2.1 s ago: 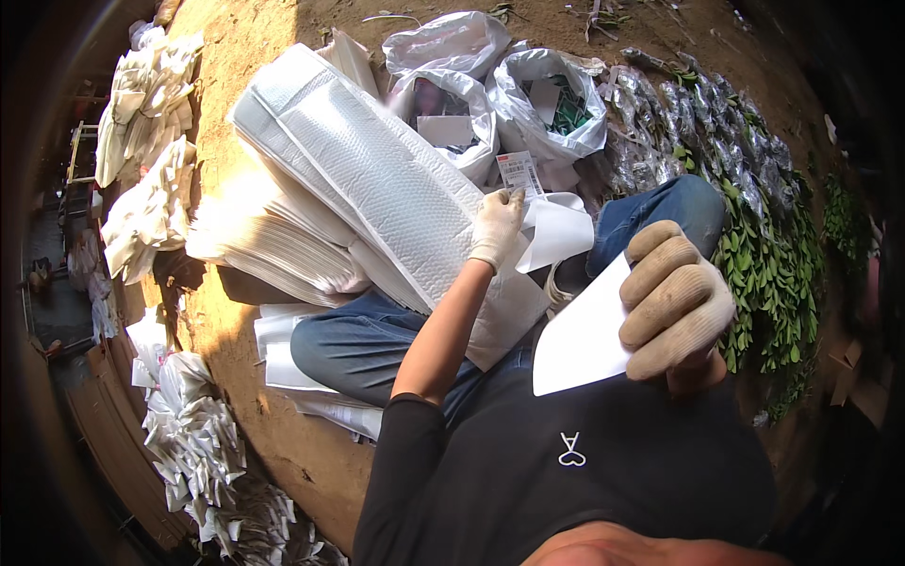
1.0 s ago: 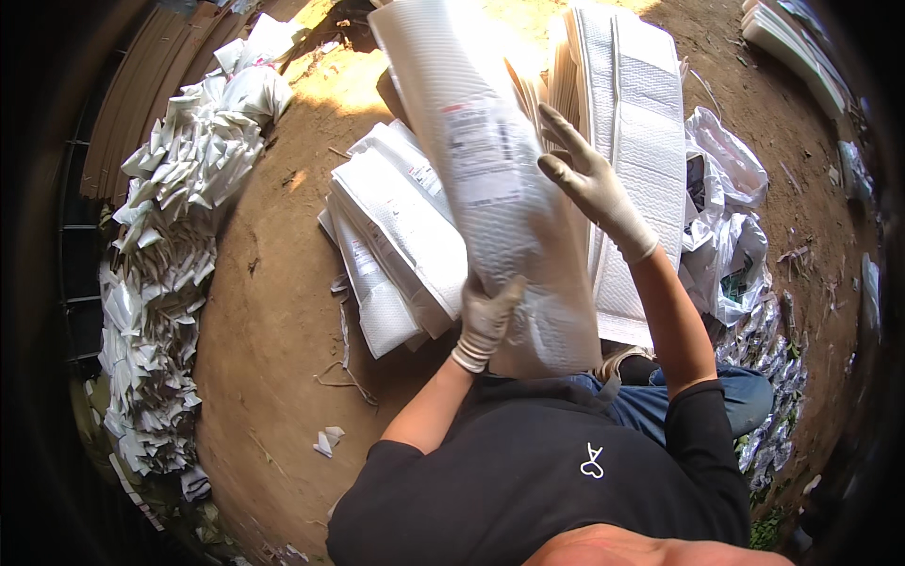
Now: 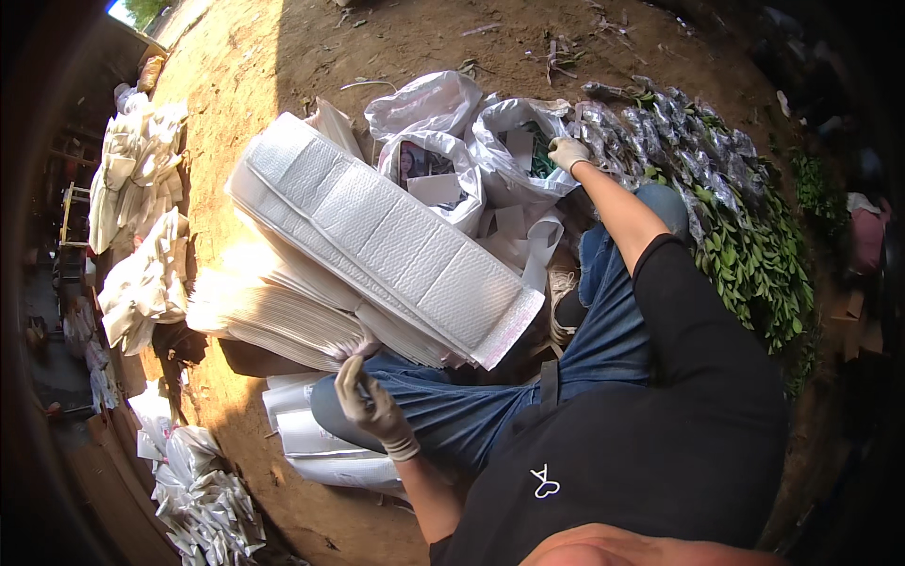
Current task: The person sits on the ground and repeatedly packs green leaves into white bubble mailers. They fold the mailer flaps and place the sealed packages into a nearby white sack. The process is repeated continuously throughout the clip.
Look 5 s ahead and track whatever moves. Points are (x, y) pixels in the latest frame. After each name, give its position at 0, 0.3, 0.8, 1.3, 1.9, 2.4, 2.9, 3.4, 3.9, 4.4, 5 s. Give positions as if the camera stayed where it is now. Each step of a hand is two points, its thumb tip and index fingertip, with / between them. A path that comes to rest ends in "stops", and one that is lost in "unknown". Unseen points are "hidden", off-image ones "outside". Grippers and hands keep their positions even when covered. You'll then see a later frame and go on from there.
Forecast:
white bubble mailer: (389, 241) (389, 241) (376, 235) (377, 229) (380, 230) (379, 221) (386, 228) (379, 230) (388, 231) (383, 224) (379, 224)
stack of white labels: (433, 190) (433, 190) (429, 197) (525, 127) (547, 138) stops
small printed sachets: hidden hidden hidden hidden (439, 178) (449, 292) (489, 296) hidden hidden hidden hidden
leafy seedling with wrapped roots: hidden hidden hidden hidden hidden hidden hidden (632, 290) (639, 312) (627, 284) (562, 318)
left hand: (369, 377)/(358, 364) (489, 325)/(489, 287) (467, 328)/(471, 292) (471, 331)/(473, 289) (474, 331)/(473, 289) (480, 311)/(473, 280) (438, 303)/(444, 271) (427, 288)/(431, 264) (468, 276)/(471, 260) (466, 266)/(465, 253) (505, 277)/(508, 267)
right hand: (550, 155)/(550, 148) (545, 175)/(551, 170) (442, 194)/(445, 193) (547, 128)/(546, 128) (436, 171)/(446, 166) (489, 301)/(480, 289) (488, 336)/(478, 325) (626, 292)/(630, 286) (632, 312)/(635, 298) (508, 290)/(498, 267) (614, 368)/(598, 335)

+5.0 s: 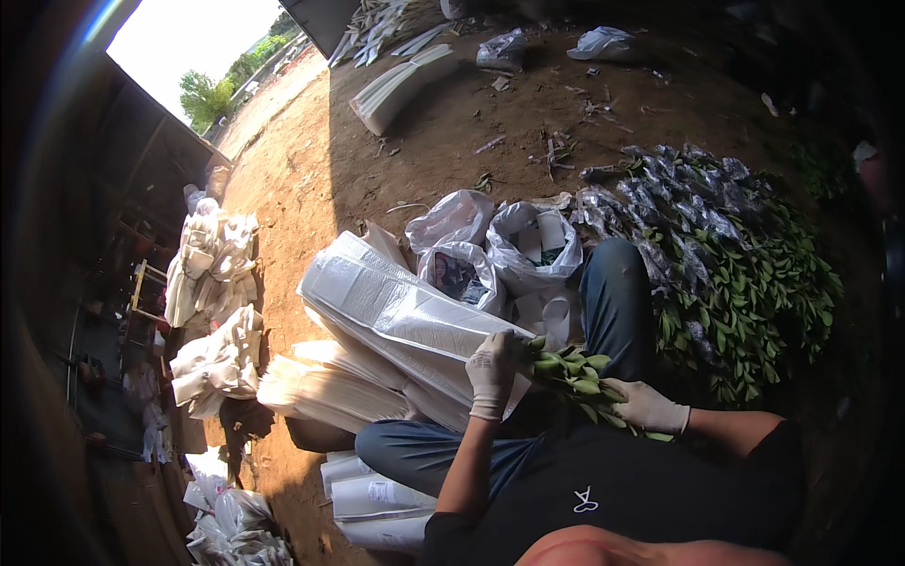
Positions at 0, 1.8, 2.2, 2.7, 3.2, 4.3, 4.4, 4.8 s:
white bubble mailer: (413, 314) (422, 347) (432, 350) (413, 358) (417, 368) (425, 357) stops
left hand: (507, 343)/(510, 336) (451, 424)/(460, 420) (470, 413)/(465, 410) (412, 387)/(413, 389) (431, 393)/(415, 385) (488, 408)/(448, 400) (489, 406)/(458, 396) (471, 408)/(467, 408)
right hand: (611, 407)/(596, 382) (507, 387)/(496, 372) (494, 369)/(496, 364) (522, 351)/(515, 324) (496, 365)/(475, 361) (512, 382)/(506, 356) (511, 380)/(507, 357) (508, 367)/(512, 360)

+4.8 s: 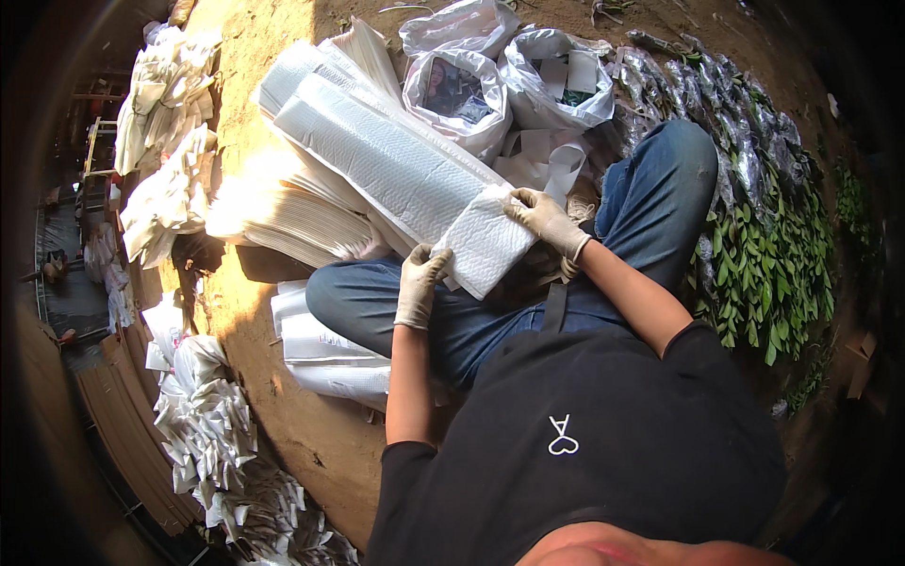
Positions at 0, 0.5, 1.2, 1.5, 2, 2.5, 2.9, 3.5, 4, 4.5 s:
white bubble mailer: (403, 177) (408, 173) (408, 173) (408, 173) (408, 173) (398, 171) (391, 172) (379, 266) (324, 362) (355, 363)
printed shipping label: hidden hidden (564, 159) (564, 146) (579, 194) (436, 80) (371, 163) (299, 226) (304, 368) (341, 369)
left hand: (448, 250)/(442, 247) (445, 249)/(424, 223) (568, 168)/(586, 178) (576, 177)/(579, 174) (574, 215)/(585, 193) (475, 225)/(408, 221) (464, 228)/(421, 226) (386, 298)/(377, 288) (364, 367)/(367, 359) (399, 367)/(381, 373)
right hand: (502, 209)/(506, 200) (522, 179)/(524, 173) (578, 197)/(586, 160) (580, 236)/(594, 192) (591, 178)/(588, 166) (453, 124)/(451, 111) (380, 195)/(365, 176) (300, 207)/(303, 184) (387, 215)/(373, 199) (535, 189)/(526, 179)

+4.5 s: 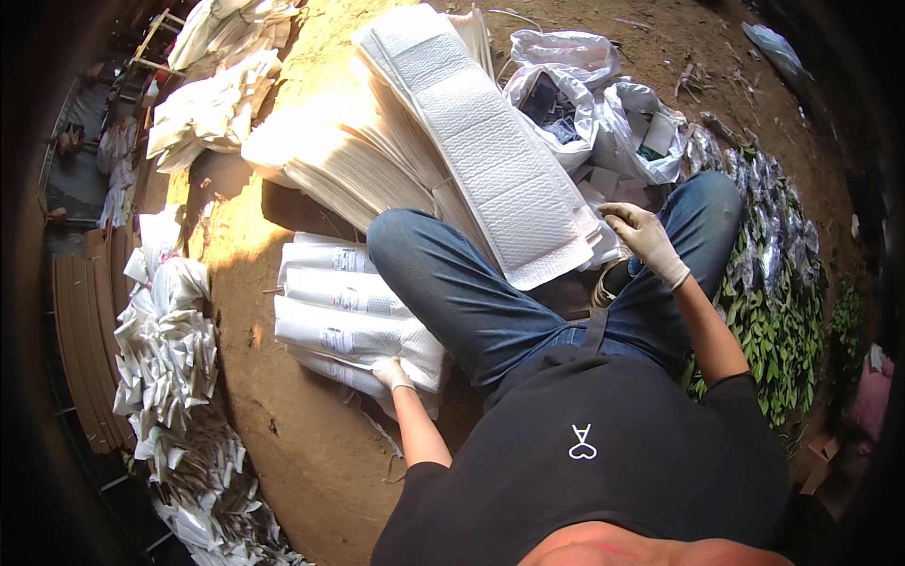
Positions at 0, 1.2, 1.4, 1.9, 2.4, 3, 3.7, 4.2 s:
white bubble mailer: (484, 149) (485, 123) (489, 122) (484, 127) (529, 134) (504, 128) (522, 133) (502, 125)
small printed sachets: hidden (640, 169) (636, 139) (572, 125) hidden hidden hidden hidden
leafy seedling with wrapped roots: hidden hidden hidden hidden (742, 327) (698, 351) (712, 302) (631, 276)
left hand: (397, 355)/(376, 356) (526, 234)/(545, 205) (539, 233)/(556, 208) (545, 233)/(558, 216) (569, 221)/(582, 206) (508, 189)/(521, 166) (569, 206)/(574, 197) (573, 211)/(576, 195)
right hand: (611, 219)/(603, 208) (639, 170)/(643, 175) (631, 140)/(636, 141) (571, 130)/(569, 124) (541, 254)/(539, 241) (696, 349)/(704, 342) (618, 252)/(625, 226) (677, 366)/(696, 327)

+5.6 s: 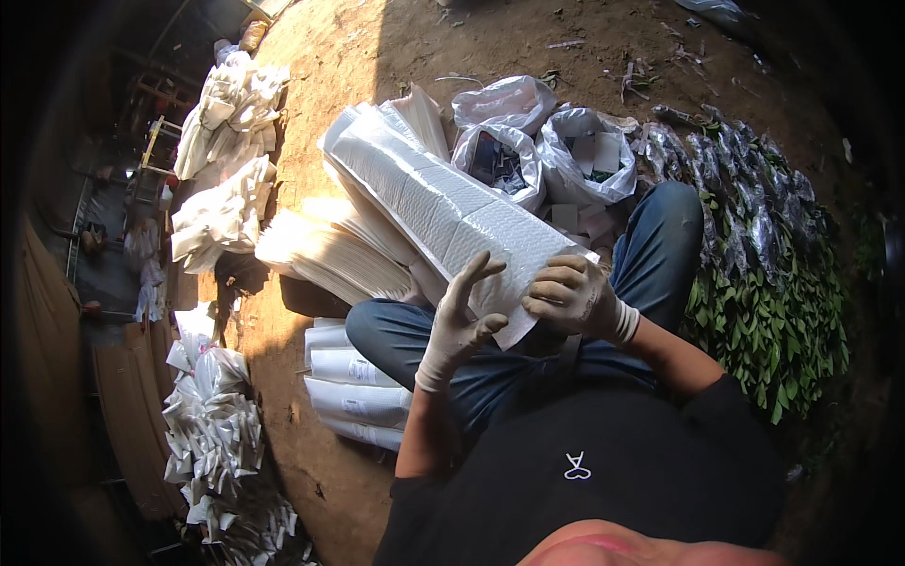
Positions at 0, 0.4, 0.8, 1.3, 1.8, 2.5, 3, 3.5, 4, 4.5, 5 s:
white bubble mailer: (452, 219) (436, 219) (444, 228) (442, 236) (451, 230) (449, 220) stops
stack of white labels: (583, 153) (583, 153) (583, 153) (583, 153) (583, 153) (583, 153) (583, 153) (583, 153) (583, 154) (575, 146) (593, 121)
adhesive liner strip: hidden (517, 293) (578, 236) hidden hidden hidden hidden hidden hidden hidden hidden
left hand: (515, 322)/(495, 260) (487, 302)/(494, 295) (498, 326)/(500, 313) (461, 323)/(473, 331) (530, 326)/(532, 308) (519, 265)/(527, 256) (527, 255)/(535, 246) (546, 234)/(555, 222) (558, 233)/(565, 223) (554, 155)/(589, 157) (585, 87)/(558, 76)
right hand: (538, 308)/(528, 300) (521, 289)/(512, 285) (576, 222)/(578, 205) (527, 288)/(520, 262) (525, 284)/(523, 285) (557, 200)/(554, 194) (558, 258)/(557, 238) (556, 230)/(568, 234) (582, 168)/(571, 161) (609, 158)/(591, 134) (616, 141)/(608, 116)

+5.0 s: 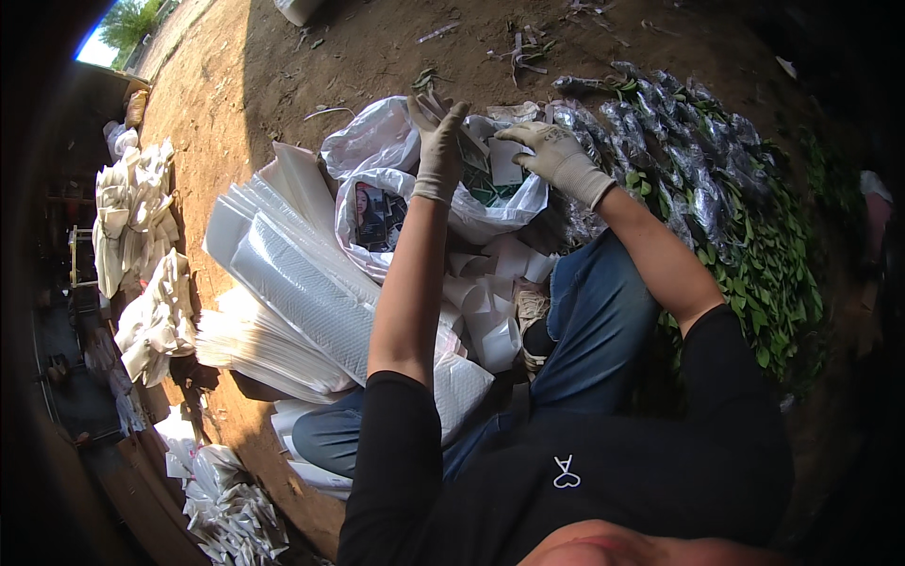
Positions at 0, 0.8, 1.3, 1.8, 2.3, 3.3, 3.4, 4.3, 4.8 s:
printed shipping label: hidden (455, 182) (478, 301) (448, 329) (451, 370) (453, 376) (455, 374) (393, 352) (452, 287)
left hand: (457, 108)/(423, 97) (413, 163)/(448, 151) (436, 275)/(472, 247) (393, 301)/(439, 270) (412, 347)/(446, 306) (419, 340)/(460, 316) (415, 330)/(456, 312) (343, 349)/(384, 288) (442, 277)/(449, 261)
right hand: (511, 164)/(495, 134) (492, 203)/(466, 161) unknown

